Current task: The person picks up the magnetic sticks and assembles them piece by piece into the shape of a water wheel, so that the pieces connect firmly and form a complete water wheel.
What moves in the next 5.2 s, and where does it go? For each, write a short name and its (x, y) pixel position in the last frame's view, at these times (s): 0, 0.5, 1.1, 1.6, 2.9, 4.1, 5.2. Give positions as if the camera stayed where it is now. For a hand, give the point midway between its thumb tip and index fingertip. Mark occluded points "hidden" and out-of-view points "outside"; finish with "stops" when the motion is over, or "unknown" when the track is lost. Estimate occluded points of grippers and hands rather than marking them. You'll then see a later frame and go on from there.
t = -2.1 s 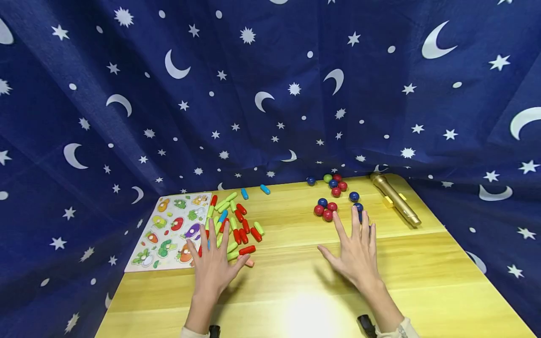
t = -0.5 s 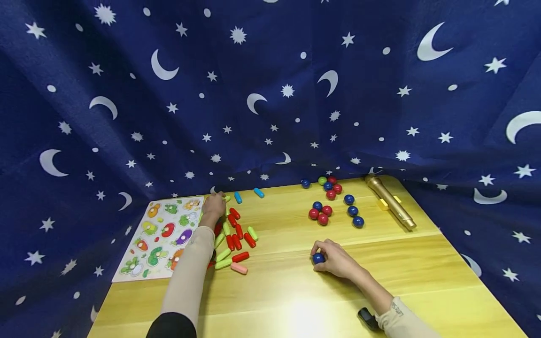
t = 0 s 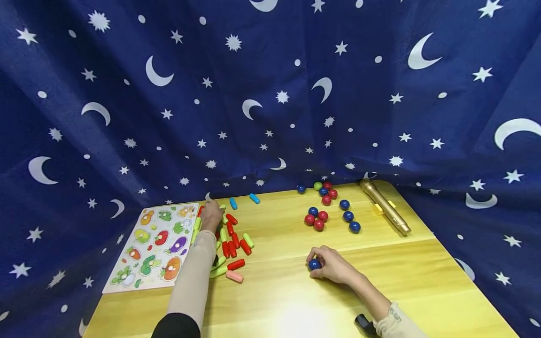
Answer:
blue magnetic ball: (315, 265) (311, 262) (295, 268) (295, 270) (290, 267) (292, 269) (288, 270)
lime green magnetic stick: (222, 207) (233, 211) (283, 273) (280, 275) (283, 284) (290, 287) (296, 288)
lime green magnetic stick: (248, 240) (248, 240) (248, 240) (252, 235) (278, 271) (279, 277) (283, 287)
lime green magnetic stick: (218, 272) (218, 272) (218, 272) (218, 272) (218, 272) (234, 255) (273, 273)
left hand: (223, 212) (244, 220) (291, 275) (259, 237) (280, 273) (244, 256) (264, 262)
right hand: (315, 272) (311, 269) (301, 275) (300, 278) (293, 273) stops

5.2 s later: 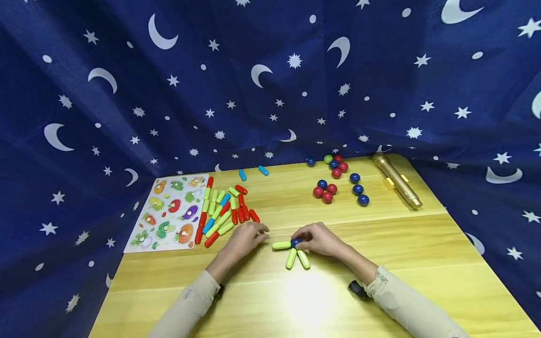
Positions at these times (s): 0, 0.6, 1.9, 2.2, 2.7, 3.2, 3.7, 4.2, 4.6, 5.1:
lime green magnetic stick: (303, 259) (305, 257) hidden hidden hidden (303, 241) stops
lime green magnetic stick: (291, 258) (293, 257) (301, 259) (303, 259) (304, 259) (305, 255) (305, 255) (299, 255) (299, 256) (304, 255)
lime green magnetic stick: (281, 245) (283, 245) (285, 259) (286, 261) (289, 262) (291, 260) (292, 262) (283, 253) (283, 254) (288, 258)
lime green magnetic stick: (226, 228) (230, 226) (279, 243) (278, 246) (278, 249) (278, 249) (277, 253) (281, 241) (277, 243) (280, 249)
lime green magnetic stick: (224, 218) (224, 218) (224, 218) (226, 217) (228, 215) (244, 219) (279, 239) hidden hidden hidden
left hand: (273, 235) (235, 231) (286, 244) (243, 220) (229, 220) (249, 223) (286, 243) (287, 244) (227, 229) (228, 225)

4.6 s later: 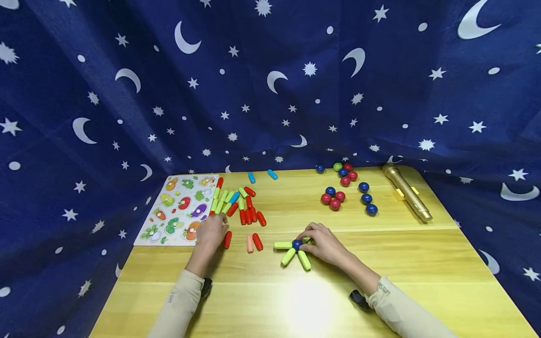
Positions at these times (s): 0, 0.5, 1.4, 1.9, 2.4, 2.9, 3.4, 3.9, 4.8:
blue magnetic ball: (371, 209) (371, 209) (371, 209) (371, 209) (365, 215) (358, 220) (323, 237) (317, 236) (305, 227)
blue magnetic ball: (366, 199) (366, 199) (366, 199) (366, 199) (366, 199) (366, 199) (366, 199) (366, 199) (340, 226)
lime green magnetic stick: (288, 256) (293, 261) (291, 261) (287, 262) (298, 265) (290, 266) (290, 266) (290, 266) (297, 265)
lime green magnetic stick: (221, 227) (226, 221) (283, 229) hidden hidden hidden hidden hidden hidden
left hand: (234, 228) (236, 225) (293, 235) (305, 248) (306, 250) (307, 251) (306, 249) (305, 247) (309, 253)

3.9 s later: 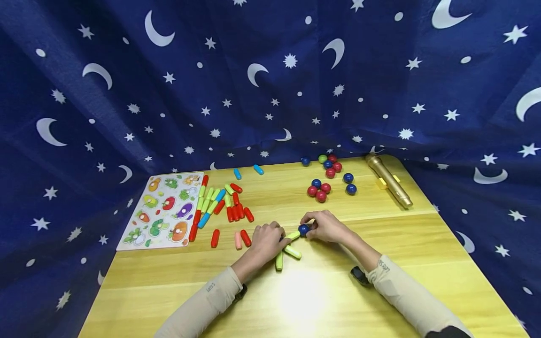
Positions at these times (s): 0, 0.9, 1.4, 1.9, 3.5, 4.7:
blue magnetic ball: (303, 230) (292, 221) (290, 218) (268, 222) (264, 221) (251, 235)
blue magnetic ball: (351, 189) (326, 219) (307, 237) (291, 234) (291, 222) (271, 218)
blue magnetic ball: (348, 177) (348, 177) (348, 177) hidden (307, 245) (297, 225)
blue magnetic ball: (316, 183) (316, 183) (316, 183) (316, 183) (316, 183) (313, 230)
lime green magnetic stick: (292, 236) (288, 228) (285, 226) (269, 231) hidden hidden
lime green magnetic stick: (292, 252) (294, 244) (295, 240) (282, 241) (286, 229) (274, 224)
lime green magnetic stick: (279, 261) (285, 259) (288, 257) (284, 260) (294, 244) (291, 231)
lime green magnetic stick: hidden hidden hidden hidden (286, 262) (294, 247)
lime green magnetic stick: hidden hidden hidden hidden (272, 265) (286, 261)
left hand: (293, 241) (297, 247) (297, 241) (285, 253) (296, 247) (299, 249)
right hand: (313, 228) (331, 220) (312, 241) unknown

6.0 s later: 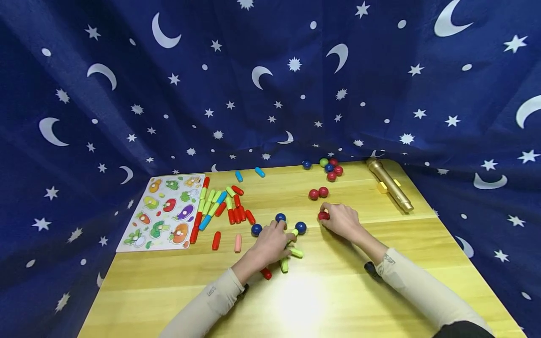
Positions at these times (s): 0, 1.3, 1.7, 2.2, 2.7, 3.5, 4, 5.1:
blue magnetic ball: hidden (257, 264) (262, 267) (268, 268) (268, 267) (276, 266) (282, 273) (281, 270)
blue magnetic ball: (256, 230) (250, 232) (252, 237) (253, 241) (253, 240) (255, 232) (255, 227) (254, 224)
blue magnetic ball: (281, 219) (271, 217) (270, 219) (266, 218) (266, 217) (261, 219) hidden hidden
blue magnetic ball: (300, 228) (292, 220) (291, 219) (287, 214) (287, 213) (279, 211) (274, 215) (273, 213)
red magnetic ball: (323, 217) (308, 239) (310, 237) (306, 228) (306, 226) (300, 219) (297, 221) (296, 218)
red magnetic ball: (323, 192) (323, 192) (322, 193) (332, 214) (312, 250) (309, 243) (310, 243) (307, 251)
lime green magnetic stick: (293, 233) (287, 228) (288, 229) hidden hidden (280, 220) hidden (275, 222)
lime green magnetic stick: (296, 253) (293, 240) (298, 239) (296, 232) (297, 231) (293, 226) (291, 227) (288, 227)
lime green magnetic stick: (284, 265) (286, 256) (291, 256) (294, 251) (297, 246) (296, 239) (296, 242) (292, 244)
red magnetic stick: (265, 273) (270, 270) (277, 273) (283, 269) (284, 268) (291, 263) stops
left hand: (300, 250) (290, 245) (293, 252) (297, 252) (300, 248) (294, 238) (296, 244) (290, 241)

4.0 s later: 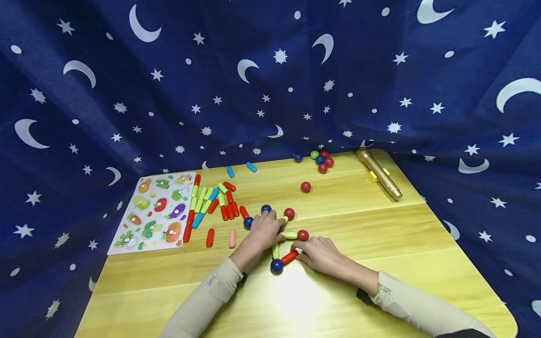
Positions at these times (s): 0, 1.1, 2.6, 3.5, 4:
blue magnetic ball: hidden (273, 231) (287, 229) stops
blue magnetic ball: (276, 267) (276, 263) (303, 256) stops
blue magnetic ball: (249, 223) (247, 219) (269, 253) stops
red magnetic ball: (303, 236) (300, 244) (315, 230) stops
lime green magnetic stick: (276, 251) (274, 246) (294, 242) stops
lime green magnetic stick: (289, 235) (286, 238) (302, 229) stops
red magnetic stick: (289, 257) (288, 254) (310, 242) stops
red magnetic stick: (244, 212) (244, 212) (251, 221) (263, 210) (253, 203)
left hand: (290, 237) (283, 235) (255, 213) (271, 212) (262, 205)
right hand: (301, 256) (306, 246) (321, 233) stops

